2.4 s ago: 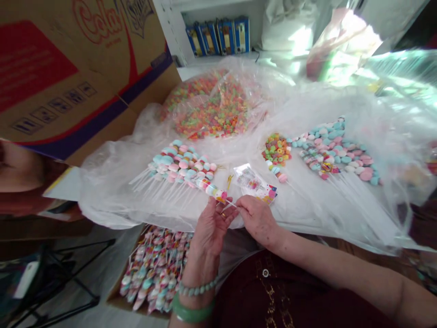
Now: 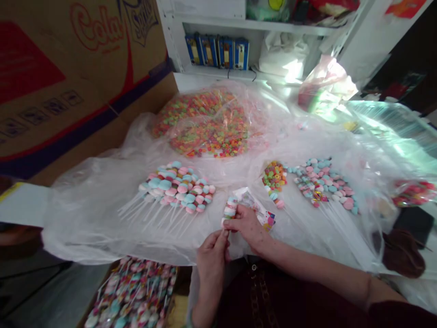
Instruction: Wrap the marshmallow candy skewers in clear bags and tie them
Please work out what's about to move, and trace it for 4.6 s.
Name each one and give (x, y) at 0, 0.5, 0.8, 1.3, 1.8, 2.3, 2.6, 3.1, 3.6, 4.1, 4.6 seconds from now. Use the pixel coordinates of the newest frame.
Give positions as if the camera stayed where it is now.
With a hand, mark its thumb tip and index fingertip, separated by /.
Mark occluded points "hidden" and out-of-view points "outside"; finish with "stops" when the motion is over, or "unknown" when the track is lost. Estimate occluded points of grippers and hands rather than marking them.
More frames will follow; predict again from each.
wrapped marshmallow skewer: (230, 210) (197, 211) (213, 208) (231, 204) (227, 203) (247, 263) (246, 252) (244, 235) (268, 215) (310, 188) (310, 188)
gold twist tie: hidden (229, 200) (228, 210) (231, 222) (221, 219) (232, 217) (238, 215) (249, 213) (287, 220) hidden hidden
left hand: (228, 230)/(228, 235) (201, 225)/(203, 235) (217, 220)/(219, 232) (232, 218)/(231, 231) (229, 216)/(228, 230) (239, 245)/(228, 256) (237, 213)/(237, 217) (252, 219)/(251, 225) (246, 228)/(248, 220) (230, 212)/(227, 212) (228, 213)/(228, 212)
right hand: (225, 220)/(227, 217) (229, 190)/(226, 193) (232, 210)/(229, 214) (235, 222)/(236, 225) (232, 220)/(231, 223) (239, 254)/(240, 253) (247, 210)/(245, 217) (251, 220)/(256, 225) (294, 222)/(294, 228) (266, 211)/(264, 210) (271, 205)/(270, 209)

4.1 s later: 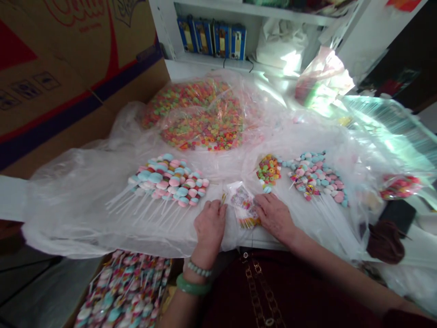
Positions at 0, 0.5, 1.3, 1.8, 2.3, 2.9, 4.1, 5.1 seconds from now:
clear printed candy bag: (241, 202) (245, 206) (150, 244) (176, 249) (167, 208) (161, 206) (176, 206) (185, 206)
pastel marshmallow skewer: hidden hidden (187, 190) (188, 192) (215, 206) (207, 214) (209, 217) (212, 219)
left hand: (224, 205)/(221, 205) (222, 206)/(222, 205) (155, 241)/(159, 241) (174, 241)/(180, 237) (161, 205)/(160, 211) (163, 199)/(162, 200) (189, 202)/(192, 204) (200, 206)/(208, 211)
right hand: (260, 205)/(259, 203) (265, 198)/(264, 202) (172, 211)/(173, 211) (190, 198)/(193, 199) (243, 229)/(245, 235) (242, 232)/(245, 239) (238, 227)/(238, 233) (229, 229)/(228, 234)

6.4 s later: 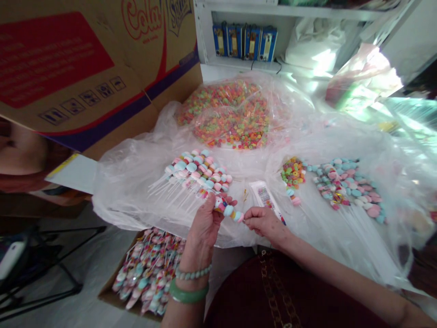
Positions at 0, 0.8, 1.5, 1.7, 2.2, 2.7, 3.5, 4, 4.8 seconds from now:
left hand: (213, 192)/(222, 195) (220, 194)/(228, 197) (220, 196)/(223, 197) (216, 194)/(217, 194) (218, 195)/(219, 195) (217, 193)/(220, 195) (216, 193)/(219, 198) (225, 196)/(228, 200) (221, 192)/(220, 190)
right hand: (245, 222)/(245, 224) (245, 229)/(242, 230) (245, 221)/(244, 223) (243, 223)/(238, 225) (249, 216)/(250, 221) (251, 215)/(249, 220) (250, 218)/(249, 219) (246, 221)/(247, 225) (253, 220)/(249, 226)

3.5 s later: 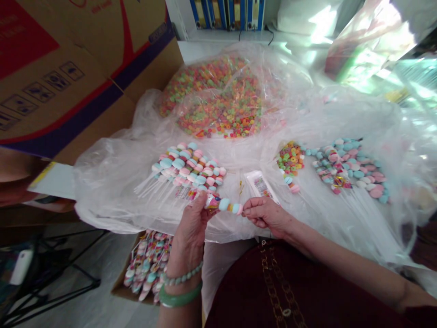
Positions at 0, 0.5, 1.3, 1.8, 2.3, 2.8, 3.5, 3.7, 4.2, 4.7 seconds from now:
clear printed candy bag: (198, 196) (198, 196) (193, 201) (203, 197) (206, 185) (204, 188) (201, 191) (203, 194) (207, 193) (211, 192)
pastel marshmallow skewer: (226, 206) (227, 206) (227, 206) (230, 204) (229, 197) (227, 200) (224, 202) (227, 201) stops
left hand: (206, 191)/(211, 195) (215, 194)/(220, 196) (209, 190)/(209, 187) (215, 190)/(218, 192) (210, 186)/(216, 185) (215, 188)/(214, 189) (205, 185)/(214, 185) (202, 185)/(212, 187) (207, 186)/(218, 189) (226, 190)/(229, 193)

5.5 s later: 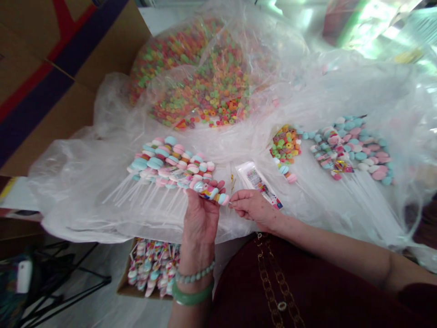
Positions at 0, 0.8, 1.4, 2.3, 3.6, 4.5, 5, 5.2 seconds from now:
clear printed candy bag: (193, 185) (188, 187) (190, 185) (193, 186) (200, 177) (198, 176) (200, 177) (192, 184)
left hand: (191, 184)/(206, 181) (187, 180)/(196, 180) (190, 181)/(206, 180) (186, 180)/(202, 175) (220, 189)/(225, 182) (201, 178)/(209, 174) (208, 181)/(220, 178) (191, 178)/(206, 173)

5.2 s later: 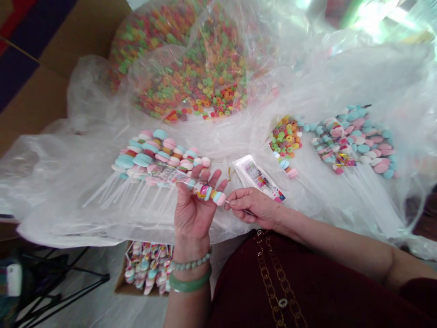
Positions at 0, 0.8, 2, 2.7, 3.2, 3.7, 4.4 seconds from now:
clear printed candy bag: (184, 183) (190, 185) (184, 180) (225, 224) (236, 215) (241, 212) (250, 215)
pastel marshmallow skewer: (208, 193) (212, 191) (211, 192) (244, 250) (256, 251) (255, 241) (259, 240)
left hand: (184, 177)/(200, 171) (200, 181)/(206, 179) (193, 180)/(208, 174) (228, 223)/(243, 214) (247, 228)/(258, 222) (276, 270)/(267, 228) (271, 257)/(265, 228)
right hand: (229, 204)/(227, 208) (228, 199)/(228, 201) (225, 207)/(228, 207) (261, 263)/(257, 253) (266, 256)/(269, 253) (271, 239)/(271, 247) (270, 260)/(274, 260)

